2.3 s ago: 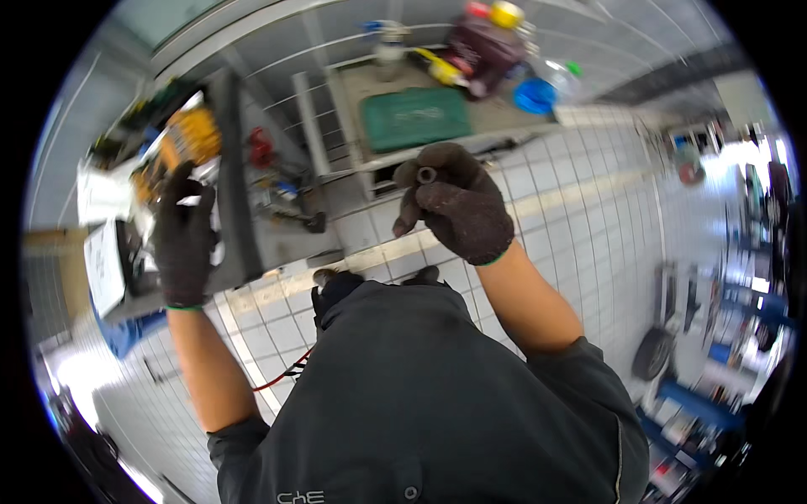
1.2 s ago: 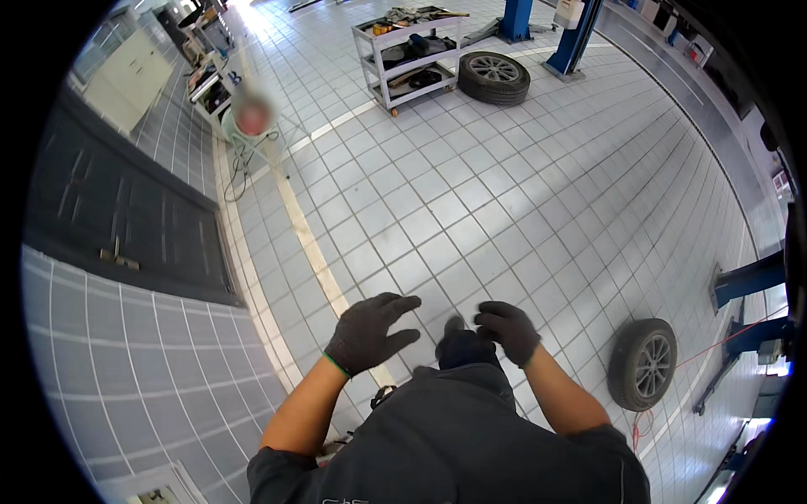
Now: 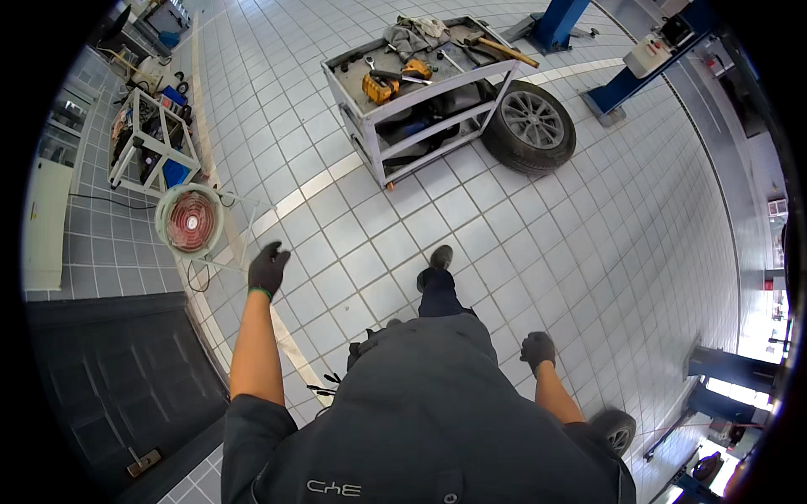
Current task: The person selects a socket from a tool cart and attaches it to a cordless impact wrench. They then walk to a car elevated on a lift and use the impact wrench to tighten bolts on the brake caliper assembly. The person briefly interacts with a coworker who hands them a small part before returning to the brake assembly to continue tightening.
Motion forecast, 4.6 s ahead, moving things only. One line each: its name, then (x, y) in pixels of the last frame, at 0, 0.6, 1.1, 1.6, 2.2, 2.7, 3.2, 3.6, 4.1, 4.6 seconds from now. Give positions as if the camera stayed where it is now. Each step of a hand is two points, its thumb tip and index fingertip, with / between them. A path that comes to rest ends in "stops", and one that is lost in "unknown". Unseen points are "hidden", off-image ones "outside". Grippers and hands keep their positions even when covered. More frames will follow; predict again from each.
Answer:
black-handled ratchet wrench: (400, 78) (400, 78) (400, 78) (426, 80) (408, 62) (368, 65) (342, 31) hidden hidden hidden
left hand: (287, 253)/(279, 244) (352, 131)/(347, 130) (359, 88)/(358, 88) (417, 90)/(420, 88) (406, 84)/(406, 79) (370, 89)/(374, 89) (277, 95)/(283, 88) (194, 116)/(198, 114) (159, 129)/(161, 135) (115, 145)/(112, 154)
right hand: (525, 341)/(527, 335) (529, 154)/(530, 152) (449, 129)/(453, 133) (464, 110)/(467, 116) (455, 107)/(456, 110) (442, 96)/(442, 99) (303, 81)/(305, 83) (223, 95)/(228, 96) (199, 62)/(203, 62) (161, 67)/(165, 67)

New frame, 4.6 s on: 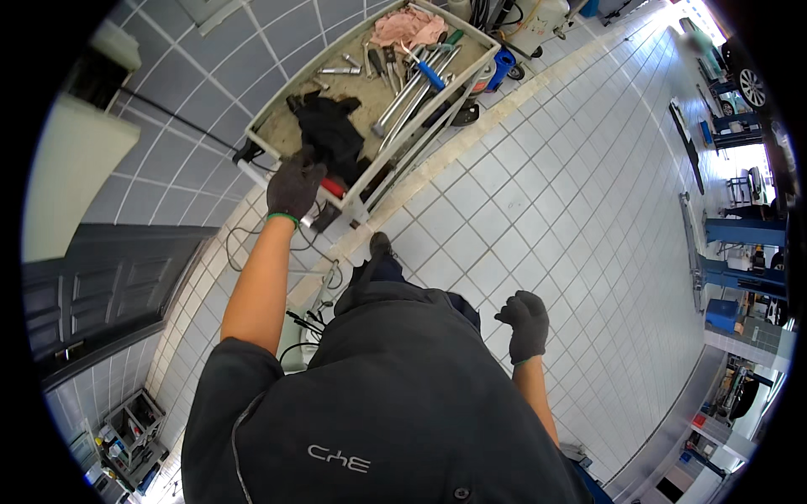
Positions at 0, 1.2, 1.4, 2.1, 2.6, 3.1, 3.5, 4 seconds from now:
black cloth: (328, 130) (341, 196) (329, 189) stops
short chrome socket: hidden (406, 77) (406, 77) (401, 61) (371, 55) (379, 61) (382, 62) (379, 50)
left hand: (323, 167)/(308, 146) (335, 144)/(329, 144) (359, 90)/(355, 87) (408, 69)/(394, 63) (364, 47)/(368, 61) (369, 57)/(381, 64) (380, 56)/(387, 63) (377, 48)/(386, 57)
right hand: (516, 299)/(517, 292) (492, 72)/(489, 72) (485, 78)/(483, 78) (453, 66)/(447, 73) (393, 43)/(387, 52) (396, 62)/(388, 55) (396, 57)/(388, 47) (389, 55)/(384, 46)

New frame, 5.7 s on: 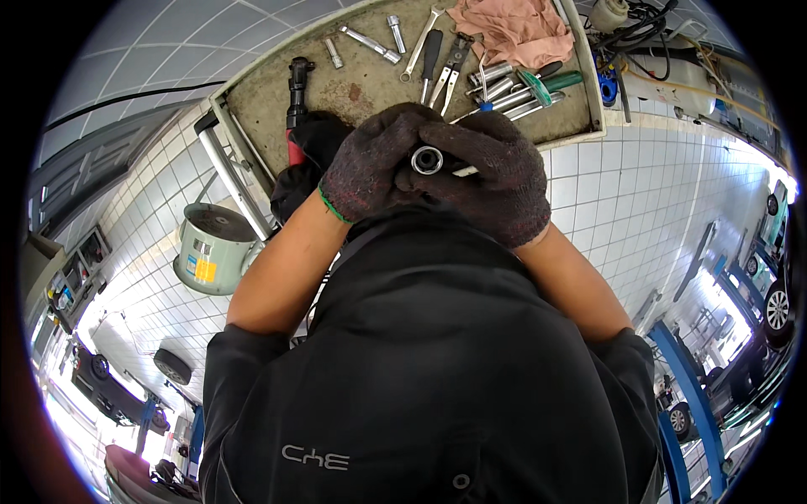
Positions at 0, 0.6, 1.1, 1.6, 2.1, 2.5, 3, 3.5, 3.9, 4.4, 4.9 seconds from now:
short chrome socket: (427, 160) (461, 158) (490, 157) (491, 161) (479, 157) (456, 163) (437, 174) (445, 127) (450, 103) hidden hidden
left hand: (433, 145)/(439, 116) (431, 147)/(446, 142) (461, 156)/(465, 150) (476, 182)/(470, 170) (462, 183)/(456, 160) (434, 184)/(427, 167) (410, 193)/(410, 176) (331, 205)/(323, 201) (351, 254)/(351, 256) (358, 329)/(357, 319) (336, 391)/(343, 381)
right hand: (427, 180)/(430, 133) (455, 177)/(455, 140) (491, 185)/(488, 146) (493, 183)/(485, 148) (482, 175)/(471, 147) (460, 183)/(451, 149) (439, 195)/(439, 166) (489, 153)/(495, 144) (443, 113)/(447, 100) (362, 154)/(344, 102) (393, 62)/(414, 35)

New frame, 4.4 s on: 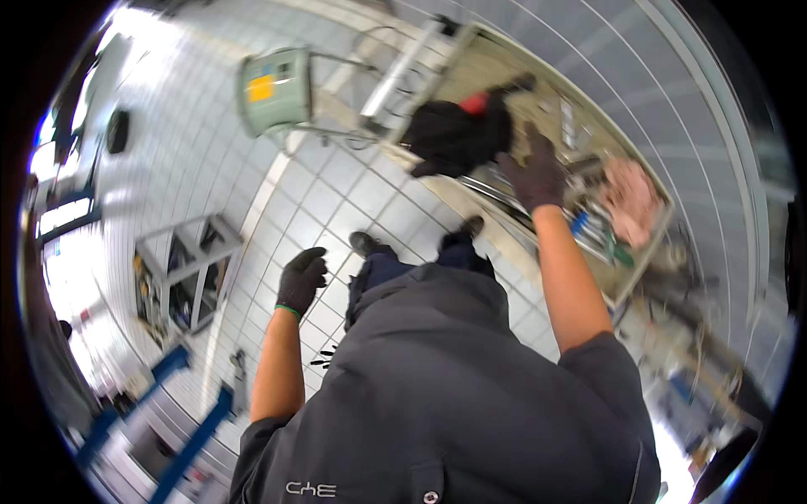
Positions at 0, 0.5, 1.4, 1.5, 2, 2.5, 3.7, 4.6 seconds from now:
short chrome socket: hidden hidden hidden hidden hidden hidden (532, 127) (290, 138)
left hand: (321, 259)/(326, 253) (223, 288)/(236, 289) (237, 328)/(238, 324) (219, 316)/(220, 309) (194, 236)/(195, 237) (201, 244)/(203, 248) (216, 254)/(217, 248) (216, 174)/(229, 160)
right hand: (503, 158)/(530, 126) (556, 145)/(579, 148) (337, 80)/(370, 69) (355, 137)/(385, 139) (510, 217)/(526, 227) (529, 166)/(545, 160) (526, 133)/(542, 131) (278, 166)/(289, 132)

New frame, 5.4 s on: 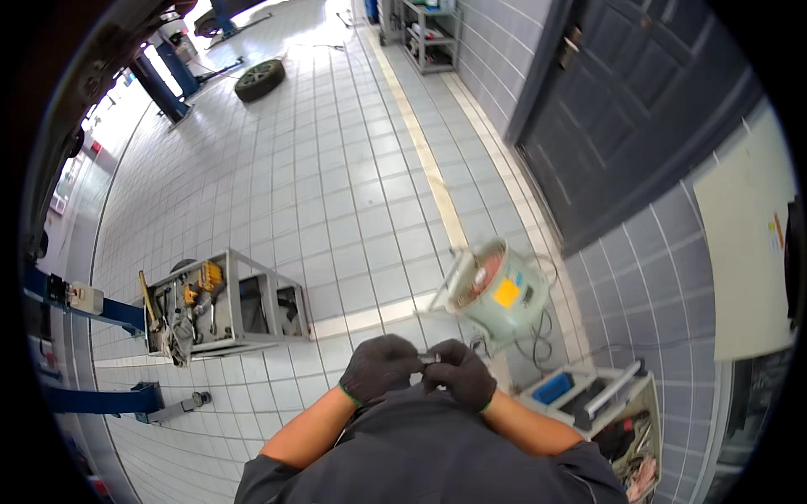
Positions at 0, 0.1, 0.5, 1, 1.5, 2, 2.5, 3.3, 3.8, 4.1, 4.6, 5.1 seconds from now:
short chrome socket: (429, 359) (404, 337) (345, 192) (348, 76) (359, 25) (364, 4) outside outside outside outside stops
left hand: (418, 368)/(413, 359) (391, 344)/(389, 337) (349, 211)/(353, 211) (342, 81)/(348, 86) (358, 28)/(361, 34) (364, 12)/(365, 12) outside outside outside stops
right hand: (431, 370)/(428, 358) (407, 348)/(406, 336) (343, 200)/(344, 191) (346, 81)/(347, 78) (357, 26)/(361, 26) (363, 6)/(364, 6) outside outside outside outside outside outside

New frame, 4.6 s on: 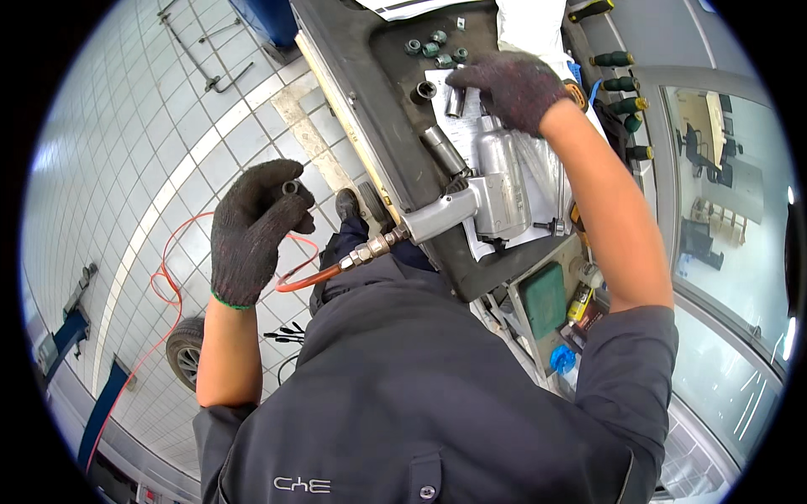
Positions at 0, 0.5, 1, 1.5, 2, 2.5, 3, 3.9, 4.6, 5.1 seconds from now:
small dark nut: (290, 188) (340, 172) (428, 219) (469, 188) hidden hidden hidden (503, 197) (535, 208) (543, 206)
deep chrome socket: (455, 101) (494, 93) (461, 227) (473, 223) (465, 189) (492, 168) (517, 178) (528, 203) (540, 206) (570, 210)
left hand: (294, 199)/(295, 170) (335, 187)/(345, 162) (414, 235)/(430, 205) (438, 207)/(453, 185) (444, 179)/(453, 153) (454, 162)/(453, 119) (474, 183)/(494, 153) (483, 194)/(494, 176) (512, 206)/(528, 190) (523, 206)/(541, 195)
right hand: (488, 90)/(458, 77) (518, 95)/(510, 72) (468, 246)/(473, 224) (478, 247)/(496, 219) (473, 217)/(496, 184) (491, 190)/(512, 163) (504, 217)/(515, 170) (541, 230)/(527, 187) (565, 224)/(543, 184) (583, 241)/(577, 194)

